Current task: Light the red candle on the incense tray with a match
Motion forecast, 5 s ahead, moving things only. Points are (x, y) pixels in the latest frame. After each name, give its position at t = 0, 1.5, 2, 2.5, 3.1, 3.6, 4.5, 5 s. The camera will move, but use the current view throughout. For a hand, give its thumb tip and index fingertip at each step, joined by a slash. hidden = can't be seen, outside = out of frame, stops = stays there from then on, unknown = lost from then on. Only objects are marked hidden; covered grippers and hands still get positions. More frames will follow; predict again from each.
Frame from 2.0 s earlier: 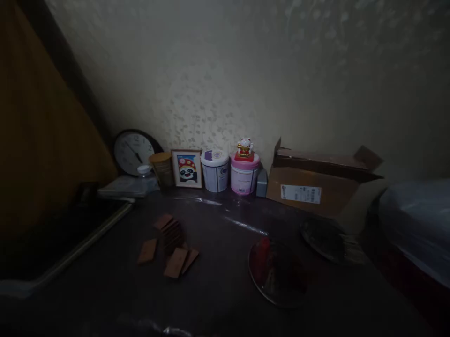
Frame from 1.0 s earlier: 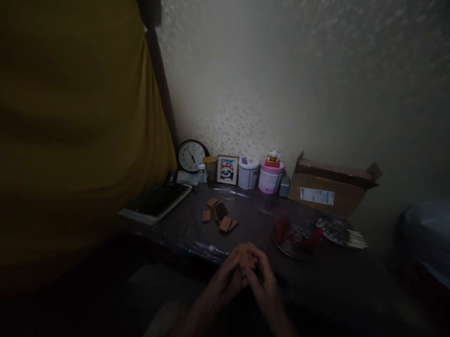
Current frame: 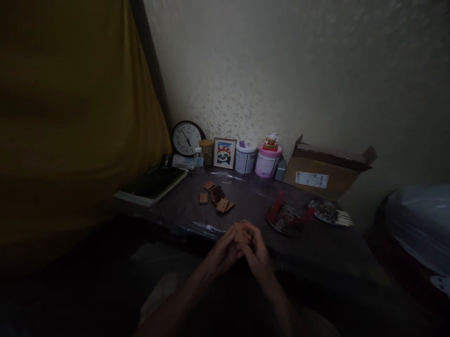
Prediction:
brown matchbox: (242, 236) (242, 250) (242, 251) (242, 247) (241, 246) (242, 245) (240, 241) (238, 237)
wooden matchstick: hidden hidden hidden (254, 234) (257, 231) (257, 227) (258, 226) (251, 224)
left hand: (235, 230)/(244, 226) (238, 240)/(249, 238) (238, 240)/(249, 238) (237, 239)/(246, 229) (236, 239)/(244, 226) (236, 239)/(244, 226) (236, 237)/(243, 224) (233, 234)/(239, 221)
right hand: (242, 240)/(245, 223) (253, 239)/(250, 243) (253, 242)/(249, 247) (259, 236)/(259, 239) (262, 234)/(257, 235) (260, 234)/(256, 233) (257, 236)/(255, 231) (245, 247)/(247, 226)

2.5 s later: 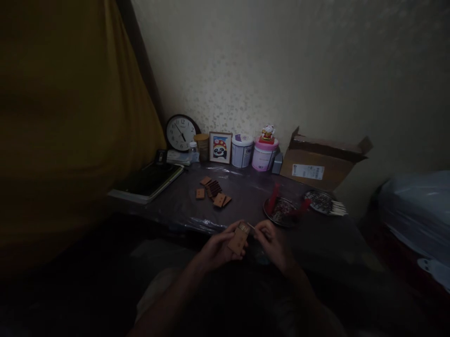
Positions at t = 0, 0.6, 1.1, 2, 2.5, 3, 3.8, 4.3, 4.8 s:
brown matchbox: (239, 240) (238, 239) (239, 238) (238, 234) (235, 231) (235, 231) (236, 232) stops
wooden matchstick: (251, 227) (254, 224) (254, 220) (255, 219) (248, 218) stops
left hand: (234, 233)/(243, 222) (233, 232)/(241, 219) (233, 233)/(241, 219) (233, 231)/(240, 218) (230, 227)/(236, 215) (230, 227)/(236, 215) (230, 227)/(237, 216) (231, 228)/(238, 222) (232, 229)/(241, 224)
right hand: (256, 229)/(256, 232) (259, 227)/(254, 228) (257, 227)/(253, 226) (254, 229)/(252, 224) (242, 240)/(244, 220) (241, 240)/(243, 221) stops

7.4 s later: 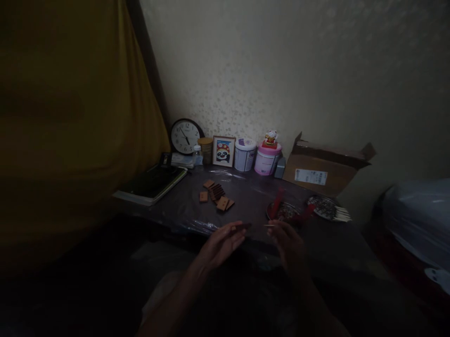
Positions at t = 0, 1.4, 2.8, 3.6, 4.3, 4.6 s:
brown matchbox: (241, 227) (246, 227) (243, 224) (241, 225) (234, 221) (234, 222)
wooden matchstick: (269, 226) (258, 227) (261, 221) (263, 219) (282, 218) (282, 218)
left hand: (232, 227)/(240, 223) (242, 231)/(244, 223) (240, 225)/(242, 221) (238, 224)/(240, 222) (228, 221)/(230, 217) (228, 221)/(232, 217)
right hand: (273, 226)/(272, 223) (261, 231)/(256, 226) (266, 224)/(260, 223) (270, 223)/(265, 220) (291, 221)/(286, 223) (290, 221)/(285, 222)

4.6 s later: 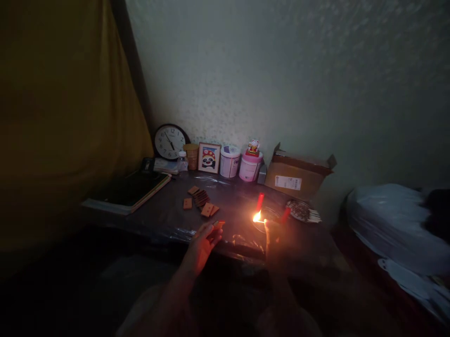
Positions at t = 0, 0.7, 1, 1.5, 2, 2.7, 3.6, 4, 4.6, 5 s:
wooden matchstick: (262, 221) (263, 221) (265, 217) (270, 206) (271, 196) stops
right hand: (269, 224)/(265, 225) (270, 221)/(267, 222) (271, 218)/(269, 219) (276, 204)/(273, 205) (278, 194)/(276, 194) (276, 198)/(279, 198) (275, 199)/(276, 199) stops

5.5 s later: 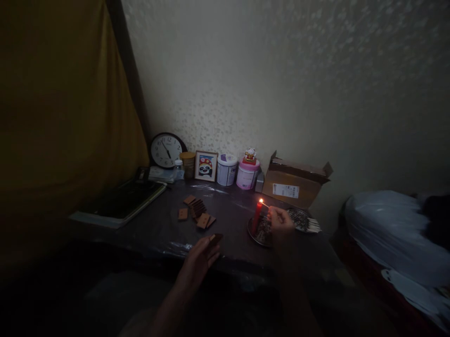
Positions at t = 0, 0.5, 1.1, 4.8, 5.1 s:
brown matchbox: (217, 239) (216, 239) (217, 239) (229, 242) (229, 243)
wooden matchstick: (266, 205) (265, 205) (266, 205) (334, 232) (330, 227)
left hand: (208, 240)/(213, 238) (208, 239)/(213, 237) (209, 239)/(213, 237) (222, 242)/(225, 239) (222, 243)/(226, 240)
right hand: (271, 208)/(270, 208) (271, 208)/(270, 209) (272, 208)/(270, 209) (355, 231)/(351, 235) (339, 228)/(335, 230)

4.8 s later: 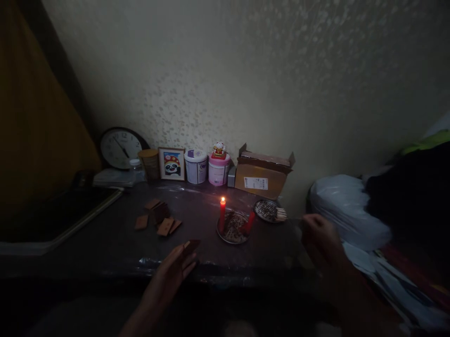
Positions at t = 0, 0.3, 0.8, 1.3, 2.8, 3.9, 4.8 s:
brown matchbox: (191, 247) (192, 247) (193, 246) (194, 246) (191, 266) (189, 269) (188, 271)
wooden matchstick: (297, 219) (294, 215) (287, 209) hidden hidden hidden hidden
left hand: (182, 249)/(187, 244) (183, 249)/(188, 244) (184, 249)/(187, 245) (184, 248)/(187, 244) (189, 273)/(190, 260) (187, 273)/(189, 264) (186, 276)/(190, 266)
right hand: (314, 216)/(311, 220) (300, 215)/(298, 217) (290, 207)/(291, 211) (284, 205)/(284, 207) (193, 269)/(191, 263) (193, 274)/(193, 269) (192, 277)/(192, 273)

